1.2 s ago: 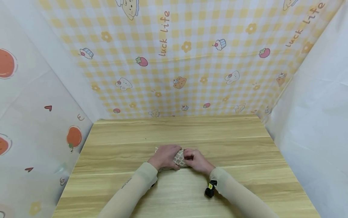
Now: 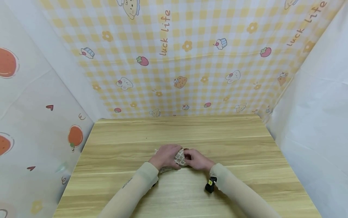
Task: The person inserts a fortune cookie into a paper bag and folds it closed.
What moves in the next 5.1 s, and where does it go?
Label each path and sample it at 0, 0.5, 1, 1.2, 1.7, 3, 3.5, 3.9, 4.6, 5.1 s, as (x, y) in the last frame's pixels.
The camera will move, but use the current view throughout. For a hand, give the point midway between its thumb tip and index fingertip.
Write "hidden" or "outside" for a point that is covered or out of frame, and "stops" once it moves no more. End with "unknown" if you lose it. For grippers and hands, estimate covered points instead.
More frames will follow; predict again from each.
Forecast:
patterned brown paper bag: (176, 159) (178, 158) (181, 152) (183, 149) (184, 146) (186, 153) (187, 156) (187, 157) (188, 161) (187, 162)
left hand: (179, 159) (181, 157) (183, 149) (183, 146) (183, 140) (181, 144) (181, 145) (181, 145) (177, 146) (176, 144)
right hand: (179, 161) (181, 156) (186, 145) (192, 139) (185, 144) (188, 145) (190, 146) (190, 145) stops

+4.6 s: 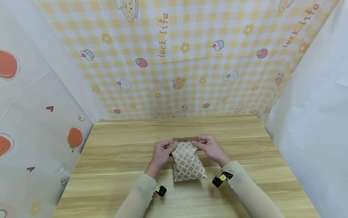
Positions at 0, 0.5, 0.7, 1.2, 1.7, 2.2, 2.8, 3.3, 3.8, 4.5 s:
patterned brown paper bag: (187, 160) (186, 162) (186, 162) (185, 162) (184, 162) (186, 166) (184, 167) (181, 165) (182, 165) (183, 162)
right hand: (190, 144) (190, 143) (191, 143) (190, 144) (186, 142) (178, 149) (181, 150) (188, 150) (188, 150) (188, 146)

